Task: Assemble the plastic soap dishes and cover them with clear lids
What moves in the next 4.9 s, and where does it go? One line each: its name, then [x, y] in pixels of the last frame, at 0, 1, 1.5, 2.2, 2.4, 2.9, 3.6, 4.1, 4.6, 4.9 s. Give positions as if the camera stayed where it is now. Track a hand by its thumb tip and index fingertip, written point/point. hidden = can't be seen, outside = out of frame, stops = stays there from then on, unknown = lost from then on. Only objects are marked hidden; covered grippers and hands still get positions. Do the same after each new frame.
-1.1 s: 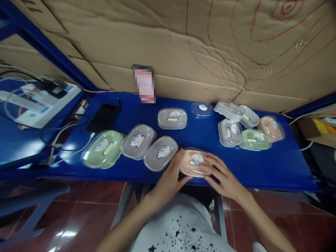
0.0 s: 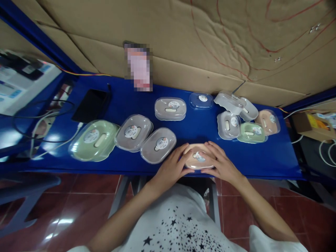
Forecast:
peach soap dish with clear lid: [198, 157] [182, 125] stops
clear lid with sticker: [201, 101] [200, 105] [211, 144] [206, 154] [206, 155] [210, 155] [200, 152] [194, 151] stops
grey soap dish base: [248, 109] [248, 109] [248, 109] [244, 106] [250, 104] [236, 152] [200, 154] [195, 153] stops
left hand: [194, 170]/[195, 149] [187, 162]/[193, 150] [189, 161]/[196, 145] [200, 167]/[208, 160] [201, 165]/[207, 157] [205, 168]/[210, 151] [202, 164]/[207, 148] [189, 164]/[197, 151] [188, 164]/[194, 150] [187, 163]/[194, 151]
right hand: [202, 170]/[198, 154] [201, 112]/[197, 104] [213, 136]/[208, 133] [240, 115]/[242, 108] [248, 110]/[251, 107] [234, 168]/[237, 157] [206, 168]/[211, 153] [204, 166]/[199, 158] [201, 166]/[198, 156] [203, 164]/[201, 155]

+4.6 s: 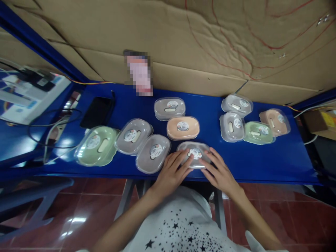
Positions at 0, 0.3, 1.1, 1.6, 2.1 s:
clear lid with sticker: [193, 155] [196, 155] [196, 152] [199, 150] [200, 152]
grey soap dish base: [193, 156] [195, 156] [195, 151] [200, 149] [200, 159]
left hand: [190, 169]/[195, 155] [189, 167]/[195, 155] [200, 168]/[198, 151] [197, 164]/[199, 146] [200, 169]/[207, 158]
right hand: [204, 170]/[200, 160] [206, 169]/[203, 159] [205, 164]/[204, 145] [206, 161]/[198, 152] [209, 153]/[211, 135]

